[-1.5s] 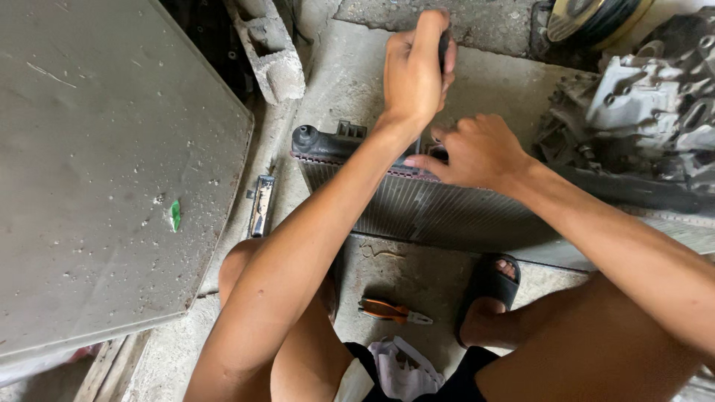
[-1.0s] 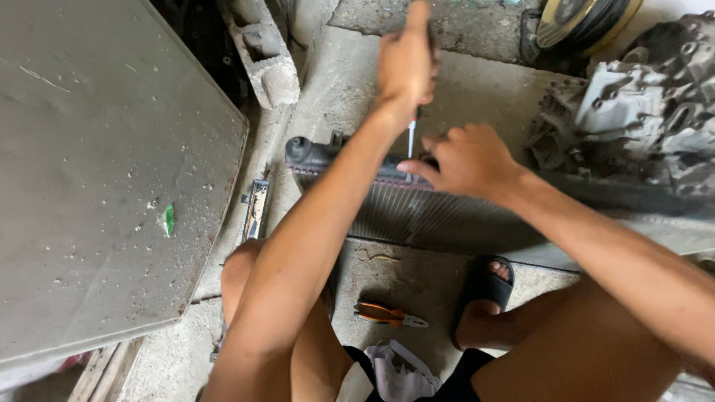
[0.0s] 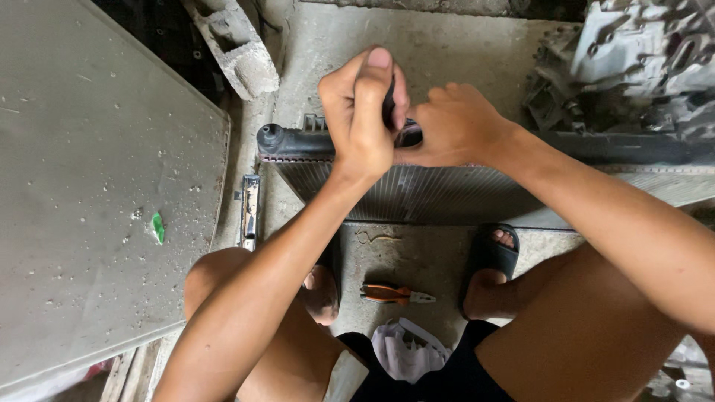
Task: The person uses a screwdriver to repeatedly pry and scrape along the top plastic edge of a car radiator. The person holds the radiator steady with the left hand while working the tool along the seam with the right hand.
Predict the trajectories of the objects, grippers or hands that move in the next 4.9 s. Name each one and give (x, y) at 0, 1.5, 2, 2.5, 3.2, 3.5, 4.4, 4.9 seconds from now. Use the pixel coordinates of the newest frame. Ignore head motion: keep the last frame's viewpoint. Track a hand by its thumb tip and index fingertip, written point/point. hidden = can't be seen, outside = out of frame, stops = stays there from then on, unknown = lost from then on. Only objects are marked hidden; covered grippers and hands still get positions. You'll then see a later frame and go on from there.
black-handled screwdriver: (389, 115) (379, 64) (394, 59) (370, 59) (376, 76) (383, 72) (386, 73) (387, 65)
left hand: (377, 51)/(395, 98) outside/(410, 53) outside/(426, 50) outside/(406, 51) (399, 10)/(415, 64) (409, 8)/(420, 63) (413, 11)/(419, 67) outside/(422, 61)
right hand: (393, 163)/(427, 126) (383, 148)/(428, 120) (384, 140)/(406, 117) (388, 149)/(430, 128) (391, 142)/(420, 130) (390, 148)/(416, 131) (387, 146)/(413, 134) (393, 146)/(412, 131)

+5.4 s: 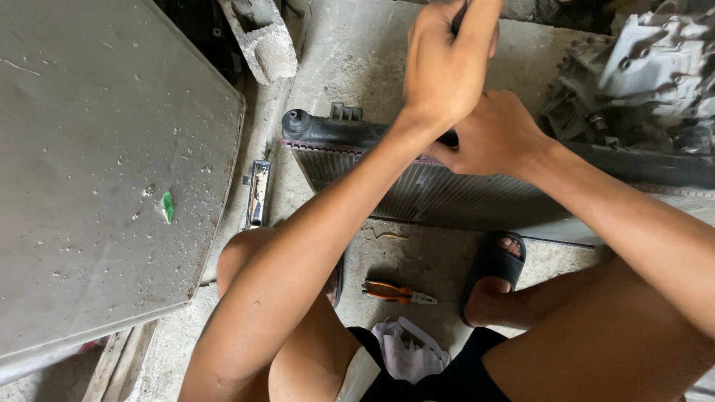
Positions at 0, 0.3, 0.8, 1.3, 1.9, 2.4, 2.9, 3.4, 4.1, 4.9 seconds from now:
black-handled screwdriver: (449, 65) (448, 61) (443, 56) (442, 56) (443, 55) (441, 54) (447, 55) (451, 83) (426, 99) (421, 57)
left hand: outside/(481, 53) outside/(474, 47) outside/(473, 31) outside/(470, 21) outside/(466, 23) outside/(464, 24) outside/(473, 27) (493, 16)/(483, 73) (449, 49)/(452, 95) outside/(450, 20)
right hand: (425, 150)/(447, 130) (423, 147)/(446, 126) (423, 146)/(440, 121) (420, 145)/(442, 117) (418, 144)/(436, 108) (417, 145)/(438, 112) (419, 147)/(444, 120) (434, 136)/(450, 128) (435, 130)/(457, 126) (417, 141)/(454, 118)

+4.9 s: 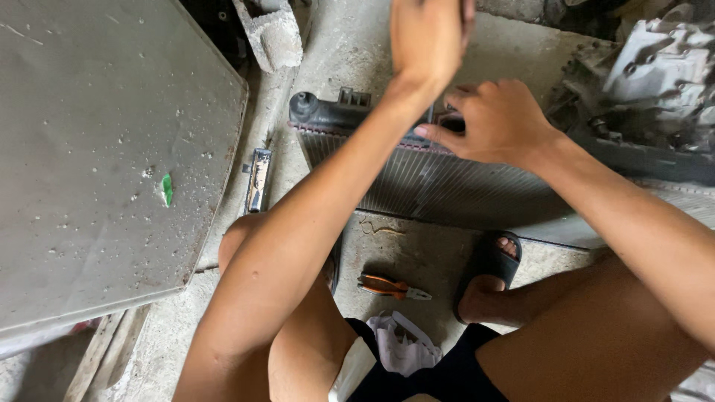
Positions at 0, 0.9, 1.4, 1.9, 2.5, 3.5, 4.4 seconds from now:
black-handled screwdriver: (436, 54) (453, 89) (458, 117) (464, 85) (487, 87) (476, 125) (476, 113)
left hand: outside/(468, 16) (488, 39)/(483, 93) (500, 85)/(484, 120) (507, 33)/(492, 82) (528, 40)/(519, 69) (520, 97)/(500, 117) (521, 88)/(502, 114)
right hand: (425, 139)/(463, 116) (453, 128)/(463, 116) (453, 139)/(467, 128) (449, 137)/(454, 123) (440, 147)/(449, 114) (453, 136)/(461, 119) (444, 129)/(456, 119)

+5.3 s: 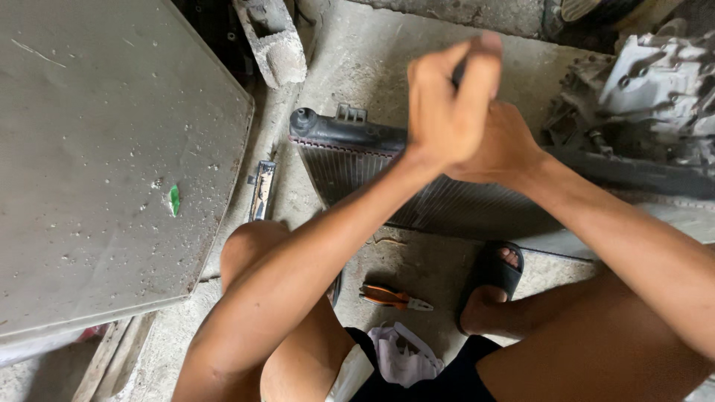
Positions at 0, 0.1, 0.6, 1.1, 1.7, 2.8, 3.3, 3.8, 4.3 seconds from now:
black-handled screwdriver: (457, 95) (467, 121) (474, 175) (468, 192) (472, 174) (479, 147) (470, 154) (470, 155) (475, 205)
left hand: (490, 39)/(484, 88) (506, 84)/(488, 115) (516, 167)/(498, 175) (514, 191)/(492, 193) (515, 168)/(488, 175) (524, 122)/(512, 137) (507, 139)/(496, 150) (508, 138)/(495, 155) (517, 206)/(494, 203)
right hand: (432, 152)/(455, 132) (438, 147)/(452, 136) (451, 145)/(455, 133) (445, 144)/(451, 127) (439, 149)/(450, 139) (420, 150)/(436, 143) (445, 152)/(462, 147) (446, 148)/(460, 142) (445, 142)/(452, 124)

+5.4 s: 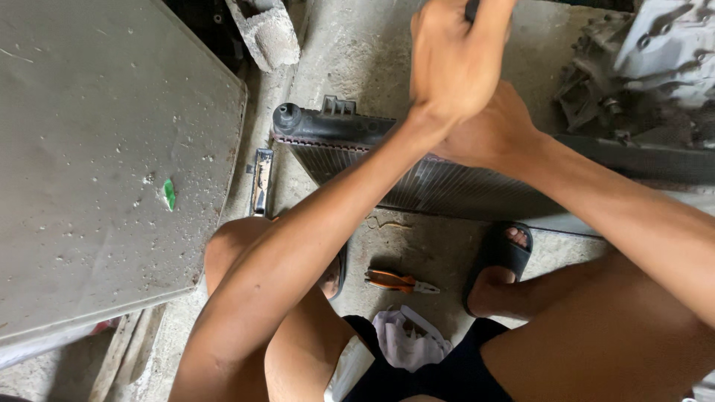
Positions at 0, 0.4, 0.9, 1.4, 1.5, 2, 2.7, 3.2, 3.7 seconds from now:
black-handled screwdriver: (464, 47) (470, 87) (475, 136) (477, 78) (479, 70) (450, 53) (470, 107) (471, 121) (455, 118)
left hand: outside/(491, 33) (516, 45)/(508, 67) (522, 119)/(502, 129) (528, 31)/(507, 63) (529, 24)/(512, 52) outside/(481, 15) (516, 73)/(497, 99) (515, 94)/(503, 112) (495, 94)/(479, 110)
right hand: (422, 131)/(438, 110) (430, 113)/(445, 111) (447, 106)/(459, 101) (422, 120)/(440, 103) (418, 127)/(437, 103) (423, 134)/(442, 111) (448, 115)/(465, 118) (454, 117)/(473, 121) (440, 126)/(463, 119)

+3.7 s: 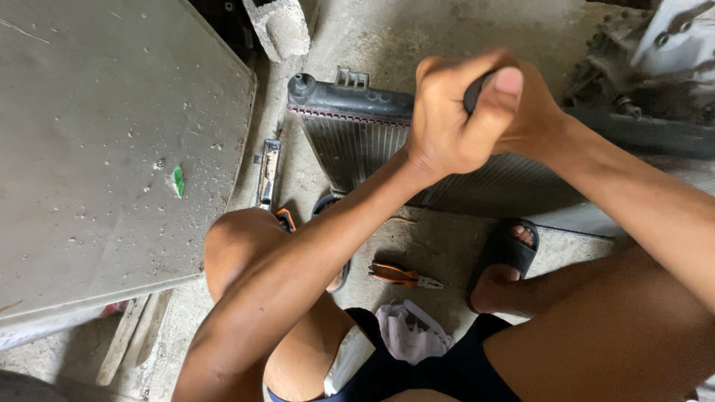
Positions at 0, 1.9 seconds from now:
black-handled screwdriver: (471, 103) (459, 48)
left hand: (513, 78)/(495, 96) outside/(503, 20)
right hand: (453, 115)/(476, 109) (434, 129)/(462, 113)

